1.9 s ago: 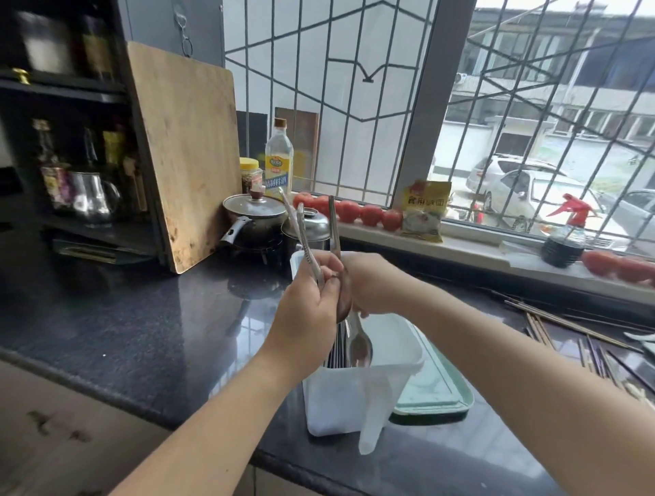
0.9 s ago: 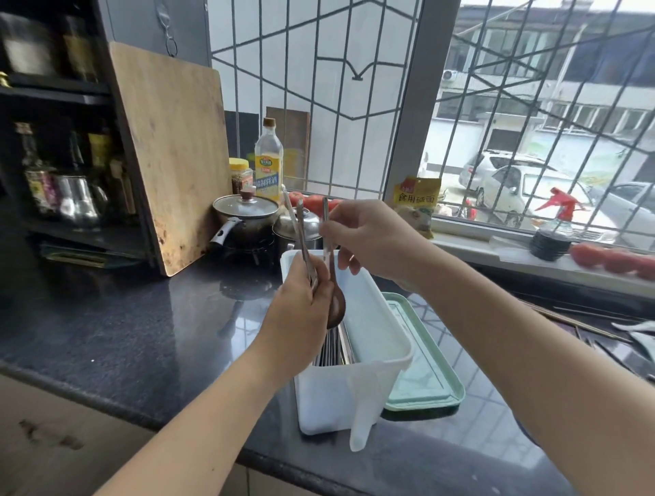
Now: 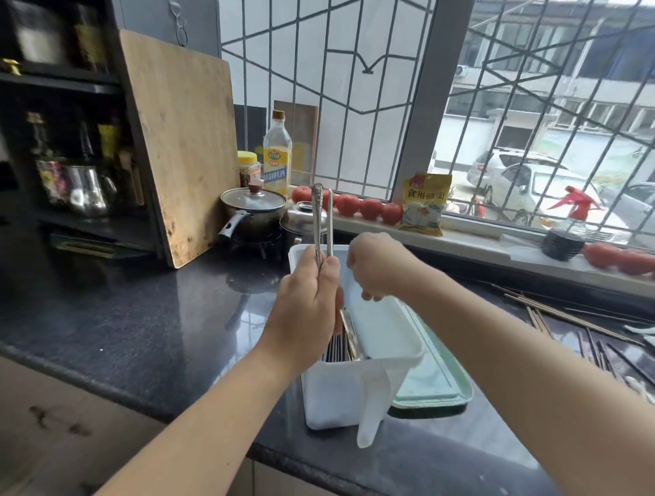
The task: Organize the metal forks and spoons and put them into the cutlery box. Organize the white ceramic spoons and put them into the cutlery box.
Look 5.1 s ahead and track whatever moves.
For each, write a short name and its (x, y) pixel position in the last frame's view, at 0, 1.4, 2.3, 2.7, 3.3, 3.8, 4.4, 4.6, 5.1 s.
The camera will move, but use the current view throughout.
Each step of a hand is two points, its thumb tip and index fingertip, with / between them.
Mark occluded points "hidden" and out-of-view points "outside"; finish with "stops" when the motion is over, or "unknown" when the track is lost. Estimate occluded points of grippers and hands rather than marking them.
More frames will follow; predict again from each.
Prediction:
metal spoon: (331, 235) (354, 344) hidden hidden hidden hidden hidden hidden hidden
metal spoon with patterned handle: (317, 240) (320, 237) (352, 251) (366, 253) (345, 332) hidden hidden hidden hidden
left hand: (330, 256)/(333, 282) (326, 254)/(342, 279) (347, 262)/(361, 288) (315, 272)/(313, 261) (263, 335)/(268, 330) (267, 334)/(270, 331) (263, 340)/(270, 331) (246, 336)/(260, 323) (602, 411)/(613, 414)
right hand: (363, 274)/(360, 275) (348, 312)/(345, 320) (359, 203)/(354, 219) (362, 200)/(354, 186) (344, 307)/(344, 305) (349, 312)/(348, 316) (349, 303)/(348, 305) (366, 265)/(352, 273) (622, 404)/(601, 397)

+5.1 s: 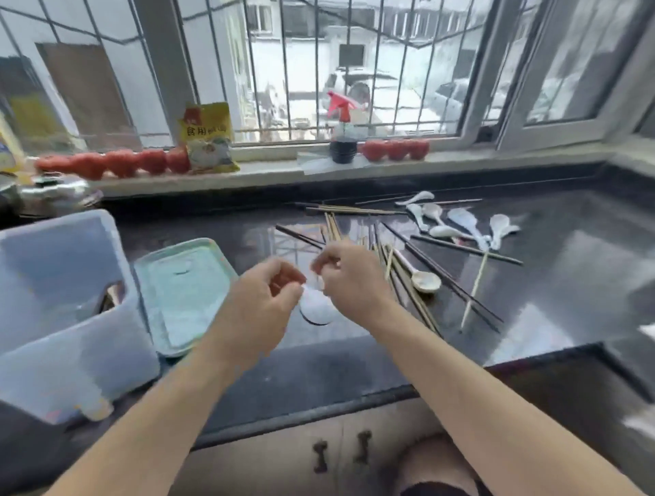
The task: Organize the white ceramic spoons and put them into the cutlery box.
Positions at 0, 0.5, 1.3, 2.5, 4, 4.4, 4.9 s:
white ceramic soup spoon: (447, 232) (447, 232) (440, 220) (375, 211) hidden hidden hidden
white ceramic soup spoon: (498, 229) (498, 229) (498, 229) (495, 222) (328, 221) (331, 209) (335, 209)
white ceramic soup spoon: (417, 215) (417, 215) (417, 215) (417, 215) (417, 215) (412, 209) (403, 180)
left hand: (298, 285)/(305, 284) (371, 240)/(376, 236) (376, 248)/(376, 251) (371, 237)/(381, 234) (340, 233)/(347, 227) stops
right hand: (331, 270)/(311, 273) (458, 265)/(441, 261) (451, 227)/(446, 222) (490, 236)/(502, 236) (355, 248)/(357, 246) (423, 221)/(420, 213) (415, 195)/(412, 204)

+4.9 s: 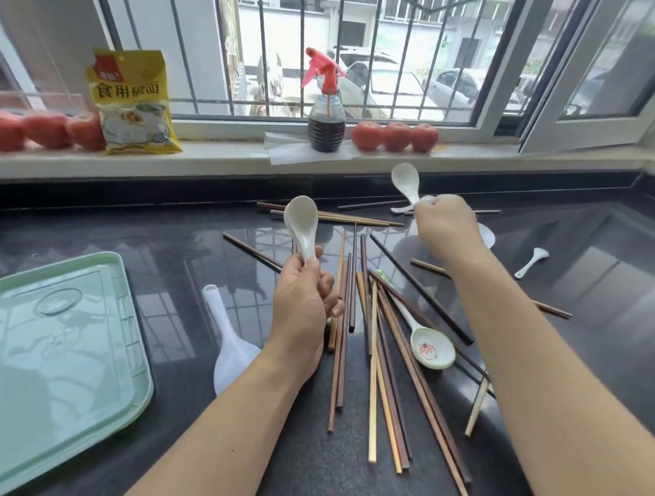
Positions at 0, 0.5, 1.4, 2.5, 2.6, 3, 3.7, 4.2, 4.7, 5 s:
white ceramic soup spoon: (303, 225) (277, 212) hidden hidden hidden hidden hidden hidden hidden hidden
white ceramic soup spoon: (407, 185) (296, 230) (259, 224) (272, 215) (266, 220) (240, 222) hidden hidden hidden hidden
white ceramic soup spoon: (406, 209) (406, 209) (423, 198) (330, 167) (278, 197) (223, 251) (261, 229) (270, 230) (328, 231) (328, 233)
small slim white ceramic spoon: (531, 263) (531, 263) (531, 263) (531, 263) (531, 263) (531, 263) (531, 263) (531, 263) (525, 257) (522, 253)
left hand: (311, 259)/(324, 250) (299, 248)/(327, 257) (272, 247)/(292, 258) (281, 236)/(307, 250) (276, 234)/(306, 250) (251, 243)/(285, 254) (278, 244)/(302, 262) (284, 249)/(307, 263) (332, 259)/(345, 279) (330, 261)/(343, 280)
right hand: (423, 208)/(418, 221) (319, 266)/(314, 271) (384, 215)/(380, 210) (387, 183)/(381, 182) (343, 224)/(340, 220) (277, 275)/(288, 294) (290, 291)/(286, 296) (309, 259)/(315, 274) (522, 272)/(535, 268) (525, 273)/(536, 266)

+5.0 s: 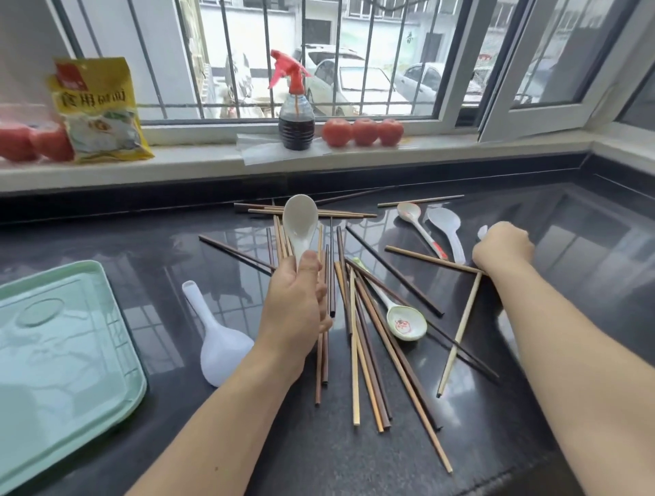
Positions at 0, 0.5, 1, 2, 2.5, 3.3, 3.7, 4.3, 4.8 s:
white ceramic soup spoon: (301, 223) (240, 230) hidden hidden outside outside outside hidden hidden
small slim white ceramic spoon: (483, 232) (315, 271) outside hidden hidden hidden hidden hidden hidden
left hand: (306, 250)/(320, 267) (278, 267)/(296, 288) unknown
right hand: (487, 250)/(497, 243) (323, 244)/(322, 258) unknown

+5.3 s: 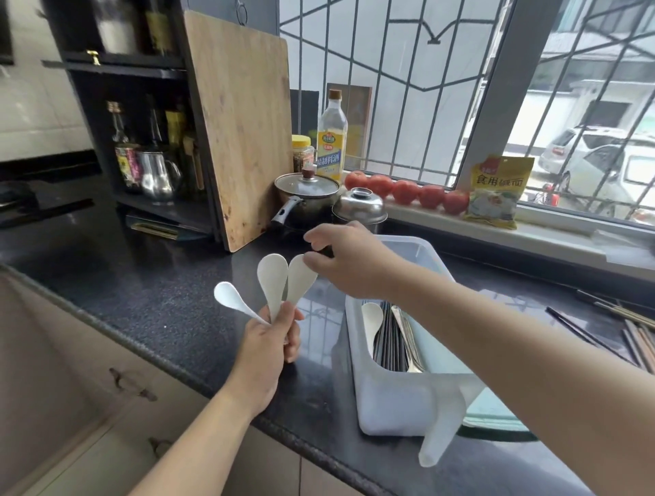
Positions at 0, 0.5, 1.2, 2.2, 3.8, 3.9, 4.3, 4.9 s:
white ceramic soup spoon: (273, 281) (275, 280) (292, 282) (294, 286) (372, 334) (372, 332) (373, 321) (367, 315)
white ceramic soup spoon: (299, 279) (325, 229) (373, 320) hidden hidden hidden hidden hidden
small slim white ceramic spoon: (236, 302) (257, 286) (269, 284) (262, 293) (283, 281) (282, 280) (282, 281) (291, 282)
left hand: (288, 302)/(298, 321) (286, 301)/(297, 323) (291, 306)/(296, 321) (290, 301)/(310, 311) (277, 303)/(290, 322) (277, 302)/(290, 321) (275, 303)/(290, 321) (282, 304)/(297, 321)
right hand: (308, 252)/(311, 248) (349, 198)/(338, 202) (379, 287)/(383, 300) (287, 267)/(281, 264) (388, 313)/(376, 309) (382, 315)/(373, 312) (389, 300)/(380, 303) (383, 272)/(376, 276)

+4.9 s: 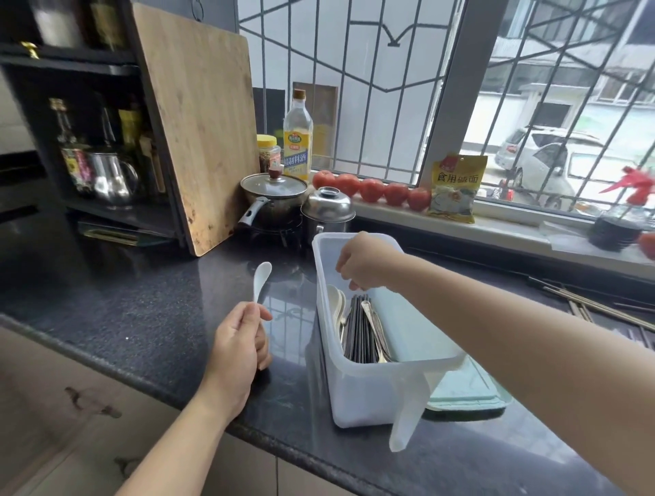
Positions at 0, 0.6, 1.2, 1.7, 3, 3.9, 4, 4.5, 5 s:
small slim white ceramic spoon: (260, 283) (368, 238) hidden hidden hidden hidden hidden hidden hidden
ceramic ladle with green trim and red emblem: hidden hidden hidden outside outside outside outside outside (382, 121)
long ceramic spoon with red-tipped handle: hidden hidden hidden outside outside outside outside outside (440, 210)
left hand: (252, 306)/(267, 322) (275, 254)/(283, 256) (263, 332)/(273, 340) (459, 254)/(473, 290) outside/(646, 367) (652, 398)/(639, 418) (650, 394)/(636, 416) (645, 390)/(632, 400) (337, 197)/(361, 212)
right hand: (351, 268)/(345, 273) (385, 209)/(374, 234) (344, 292)/(335, 297) (492, 283)/(525, 333) outside outside outside outside (446, 227)/(428, 235)

